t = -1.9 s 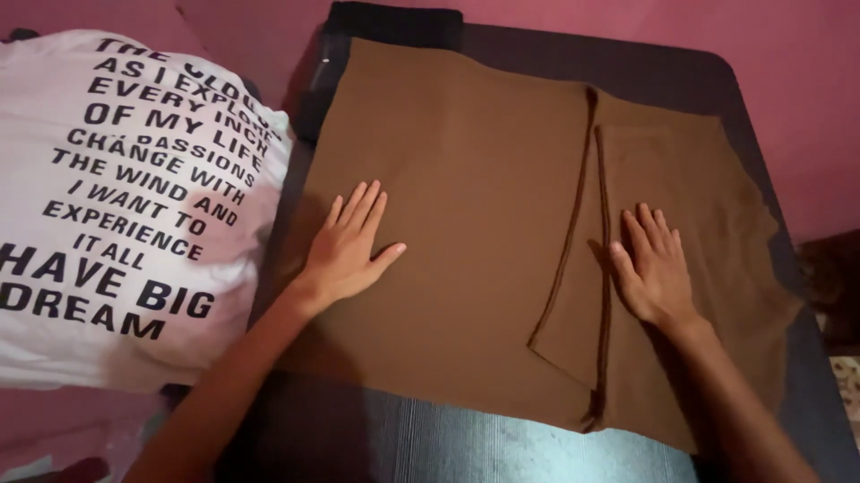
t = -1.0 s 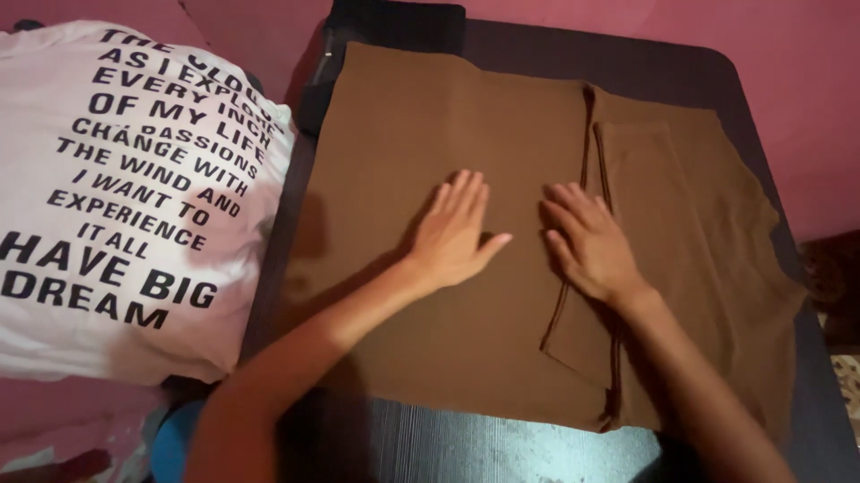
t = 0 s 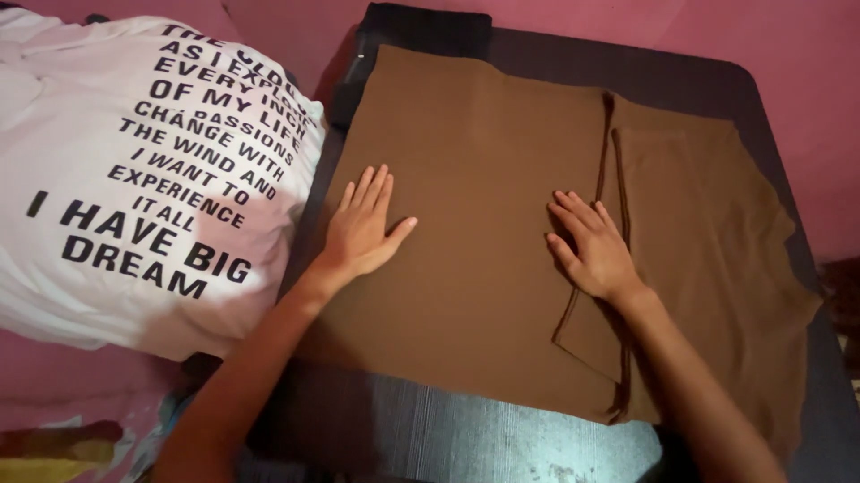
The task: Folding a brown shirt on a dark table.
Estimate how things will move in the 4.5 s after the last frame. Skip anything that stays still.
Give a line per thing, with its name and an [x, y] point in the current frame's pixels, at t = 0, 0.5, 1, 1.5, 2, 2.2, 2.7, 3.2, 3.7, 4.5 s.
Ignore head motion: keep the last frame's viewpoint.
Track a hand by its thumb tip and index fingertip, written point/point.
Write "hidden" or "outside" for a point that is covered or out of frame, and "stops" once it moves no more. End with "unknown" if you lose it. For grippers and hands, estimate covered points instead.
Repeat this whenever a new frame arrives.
left hand: [413, 223]/[387, 177] [411, 264]/[389, 217] [503, 333]/[487, 278] [646, 318]/[648, 268] [632, 311]/[631, 261] [647, 284]/[631, 237] [653, 231]/[625, 187] [638, 173]/[608, 132] [666, 193]/[631, 147] [689, 195]/[678, 155]
right hand: [548, 239]/[552, 205] [637, 290]/[638, 256] [634, 327]/[640, 290] [635, 327]/[647, 300] [631, 373]/[643, 328] [629, 376]/[643, 332] [631, 381]/[644, 335] [643, 381]/[660, 334] [640, 379]/[658, 332] [640, 374]/[656, 329]

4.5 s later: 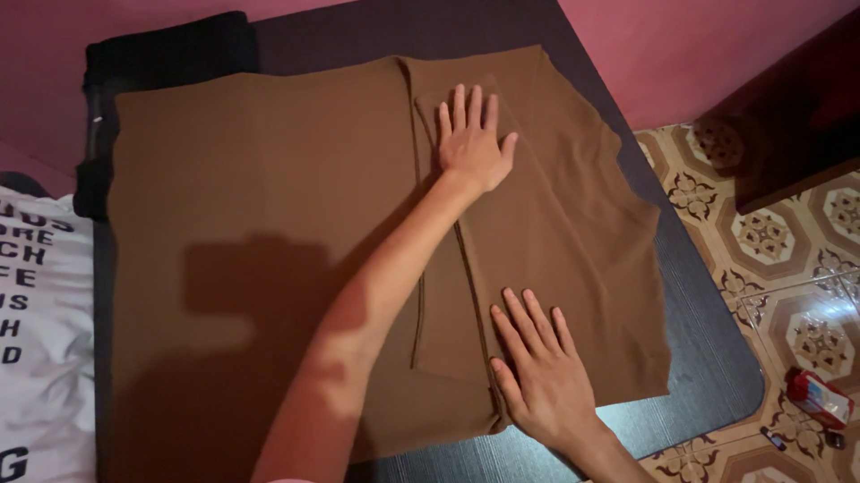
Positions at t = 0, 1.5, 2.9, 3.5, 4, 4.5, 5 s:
left hand: [512, 136]/[488, 96] [519, 135]/[499, 94] [428, 206]/[399, 156] [334, 293]/[293, 242] [340, 309]/[297, 255] [311, 314]/[262, 265] [264, 329]/[205, 283]
right hand: [493, 363]/[497, 307] [493, 363]/[498, 307] [496, 370]/[502, 313] [501, 373]/[506, 317] [487, 287]/[494, 232] [500, 278]/[490, 231] [504, 276]/[503, 229]

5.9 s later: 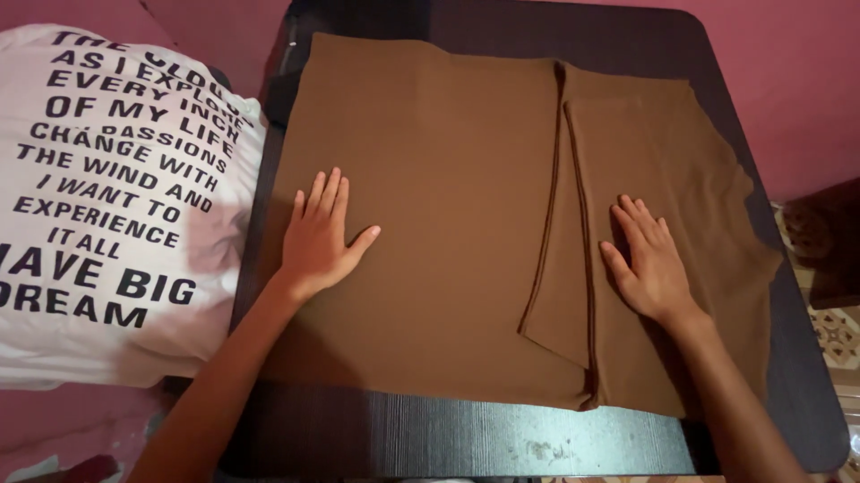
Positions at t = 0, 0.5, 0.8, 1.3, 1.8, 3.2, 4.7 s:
left hand: [375, 232]/[343, 183] [535, 226]/[519, 165] [682, 226]/[675, 181] [710, 237]/[699, 196] [696, 241]/[696, 195] [491, 166]/[476, 127] [390, 77]/[381, 71]
right hand: [602, 247]/[613, 209] [622, 234]/[638, 202] [668, 218]/[693, 191] [675, 246]/[709, 216] [727, 292]/[765, 272] [640, 271]/[652, 232] [632, 130]/[647, 112]

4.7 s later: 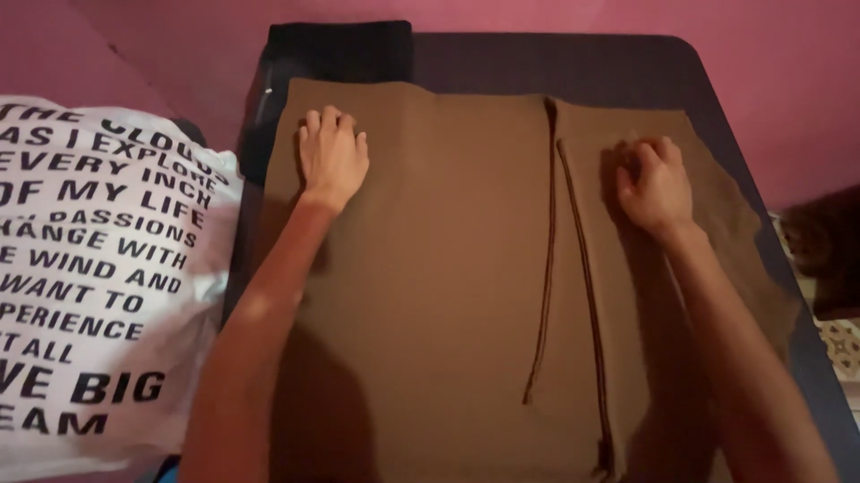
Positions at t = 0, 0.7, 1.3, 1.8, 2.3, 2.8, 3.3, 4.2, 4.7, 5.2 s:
brown shirt: [504, 275] [508, 259] [501, 260] [491, 246] [492, 247] [488, 277] [493, 297] [497, 307] [498, 314] [499, 321]
left hand: [364, 137]/[353, 131] [363, 99]/[364, 64] [323, 106]/[334, 80] [301, 77]/[306, 66] [285, 73]/[287, 69] [263, 125]/[260, 112] [275, 227]/[268, 221] [355, 236]/[328, 192] [379, 283]/[349, 231] [381, 271]/[344, 226]
right hand: [619, 174]/[633, 155] [608, 144]/[612, 112] [615, 149]/[616, 110] [613, 137]/[625, 113] [643, 128]/[646, 108] [663, 164]/[661, 145] [657, 207]/[653, 191] [623, 221]/[648, 190] [575, 262]/[601, 220] [573, 255]/[597, 218]

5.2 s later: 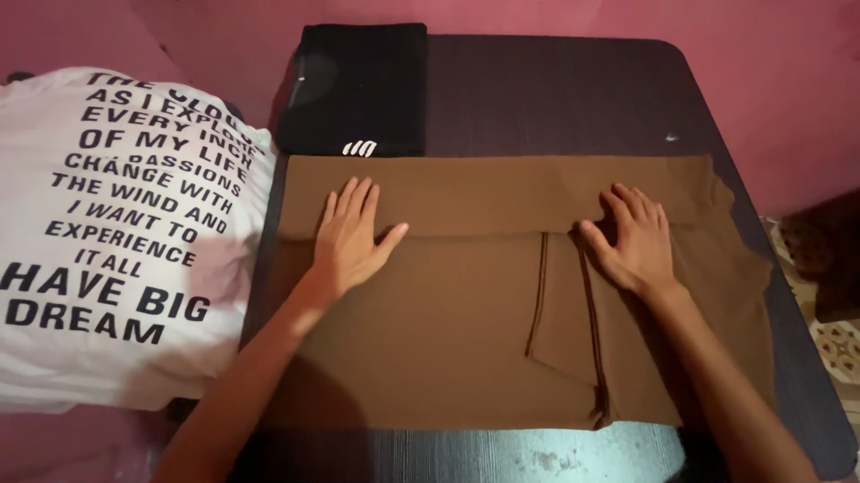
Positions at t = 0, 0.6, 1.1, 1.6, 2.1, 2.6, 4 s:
left hand: [406, 230]/[374, 189] [405, 213]/[378, 174] [530, 193]/[516, 153] [571, 199]/[553, 158] [571, 200]/[552, 158] [507, 209]/[484, 166] [435, 201]/[415, 163]
right hand: [581, 225]/[604, 195] [584, 210]/[603, 178] [597, 182]/[612, 157] [578, 187]/[598, 157] [633, 185]/[667, 166] [636, 183]/[669, 162] [555, 194]/[576, 158]

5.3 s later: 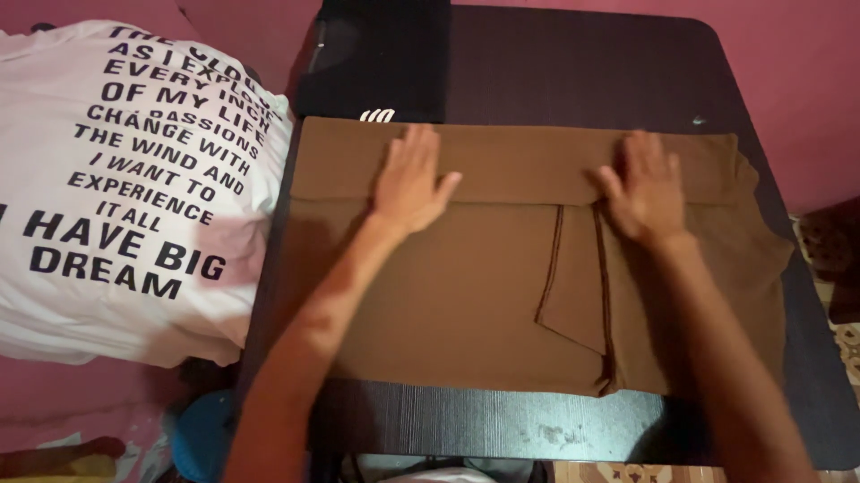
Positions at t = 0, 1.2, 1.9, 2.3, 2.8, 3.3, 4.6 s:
left hand: [458, 174]/[434, 133] [389, 178]/[360, 143] [392, 176]/[375, 160] [392, 186]/[373, 198] [380, 222]/[367, 210] [367, 315]/[370, 300] [286, 418]/[290, 401]
right hand: [602, 170]/[629, 140] [657, 175]/[685, 155] [626, 210]/[614, 191] [611, 215]/[613, 194] [614, 237]/[622, 212] [636, 328]/[642, 317] [746, 452]/[734, 428]

